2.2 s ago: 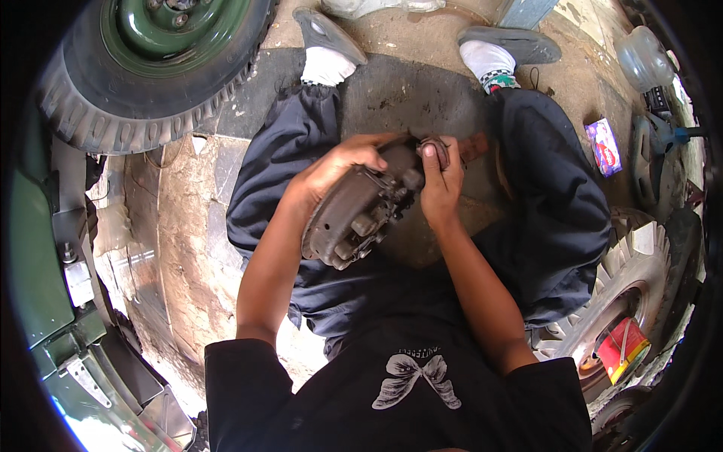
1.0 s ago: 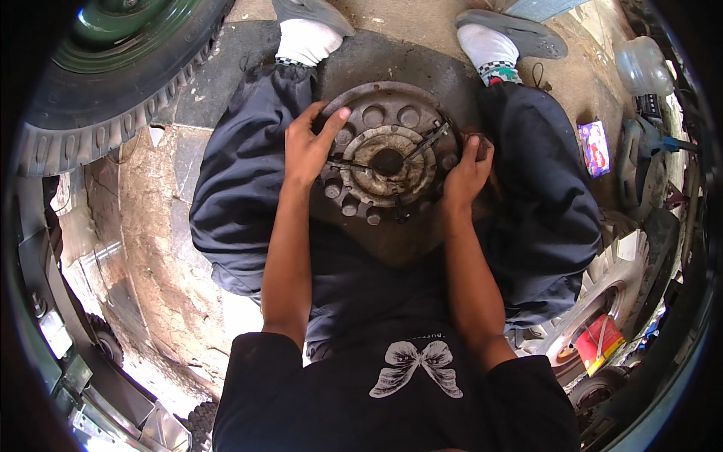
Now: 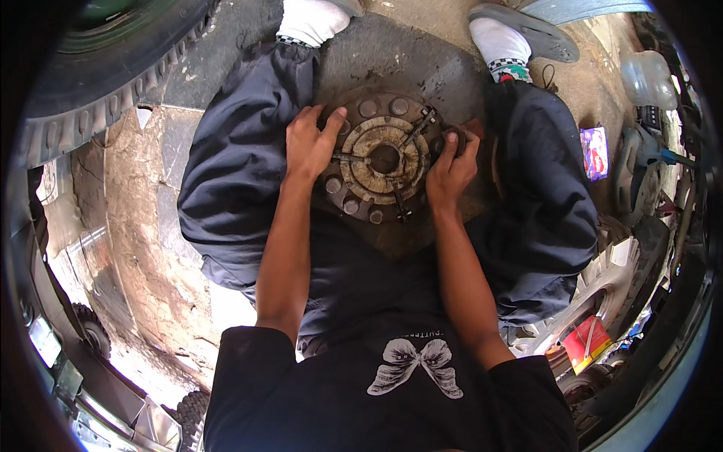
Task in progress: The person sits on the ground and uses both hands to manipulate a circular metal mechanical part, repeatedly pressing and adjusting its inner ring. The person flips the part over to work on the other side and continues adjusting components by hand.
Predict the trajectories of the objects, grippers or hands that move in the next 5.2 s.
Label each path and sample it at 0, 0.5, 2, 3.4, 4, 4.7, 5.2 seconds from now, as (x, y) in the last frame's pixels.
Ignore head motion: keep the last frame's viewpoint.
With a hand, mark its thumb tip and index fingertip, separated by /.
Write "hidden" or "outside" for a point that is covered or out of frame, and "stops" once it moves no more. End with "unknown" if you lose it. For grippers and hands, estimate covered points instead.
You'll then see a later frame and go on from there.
left hand: (340, 112)/(320, 105) (351, 115)/(320, 108) (357, 132)/(336, 124) (370, 160)/(360, 155) (362, 160)/(354, 158) (338, 135)/(338, 113) (347, 145)/(313, 119)
right hand: (453, 133)/(455, 130) (451, 133)/(453, 131) (439, 140)/(450, 141) (434, 127)/(447, 134) (435, 128)/(447, 133) (435, 130)/(448, 136) (440, 139)/(450, 145)

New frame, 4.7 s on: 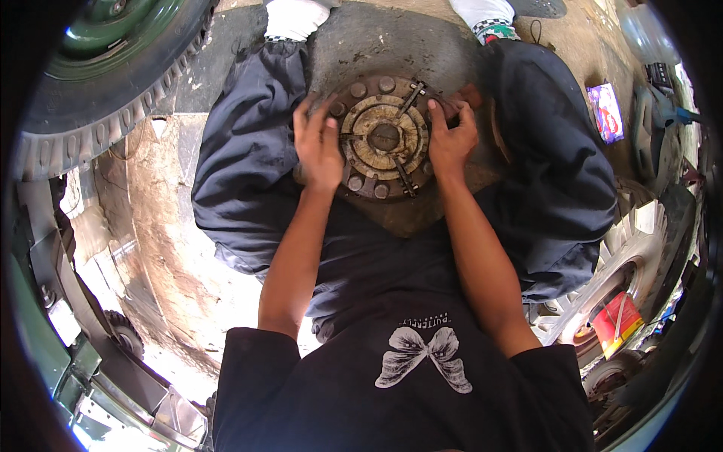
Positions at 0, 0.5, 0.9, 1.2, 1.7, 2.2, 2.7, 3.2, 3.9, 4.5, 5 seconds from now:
small round metal bearing: (447, 113) (456, 121) (458, 122) (454, 118) (452, 117) (449, 115) (454, 115) (455, 119) (452, 112) (455, 104) (471, 123)
left hand: (332, 117)/(330, 97) (343, 126)/(311, 107) (376, 145)/(303, 118) (370, 144)/(333, 100) (354, 132)/(333, 104) (356, 138)/(332, 104) (371, 137)/(334, 95) (378, 131)/(327, 97) (361, 127)/(353, 100) stops
right hand: (430, 101)/(446, 106) (437, 110)/(450, 116) (438, 107)/(450, 114) (436, 105)/(448, 111) (435, 104)/(447, 111) (434, 102)/(445, 108) (434, 105)/(450, 110) (436, 106)/(447, 106) (430, 101)/(441, 105) (433, 90)/(443, 97) (451, 109)/(459, 116)

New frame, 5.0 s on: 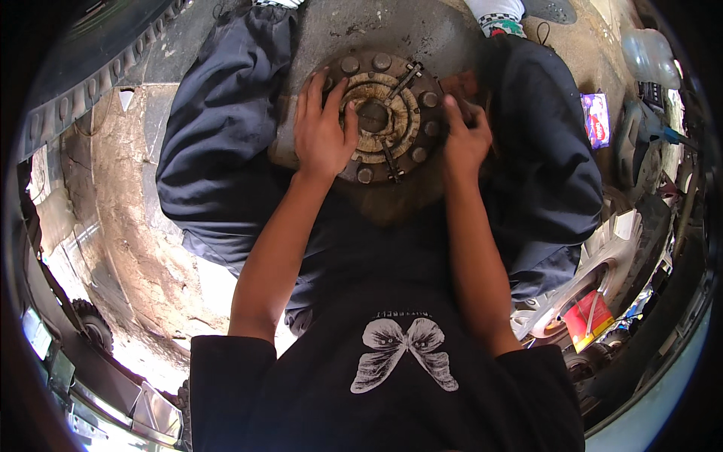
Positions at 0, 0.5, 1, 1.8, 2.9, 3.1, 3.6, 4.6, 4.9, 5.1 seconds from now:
small round metal bearing: (464, 113) (463, 129) (499, 129) hidden hidden (468, 57) (468, 57) (468, 57) hidden hidden
left hand: (348, 103)/(345, 80) (349, 105)/(346, 80) (336, 93)/(333, 70) (337, 94)/(329, 71) (346, 79)/(341, 54) (353, 79)/(348, 56) (357, 88)/(353, 67) (367, 79)/(358, 61) (360, 73)/(338, 48) (274, 71)/(291, 29)
right hand: (446, 97)/(451, 104) (481, 106)/(471, 97) (487, 114)/(491, 105) (380, 82)/(390, 44) outside outside outside outside (393, 30)/outside (399, 95)/(431, 14)

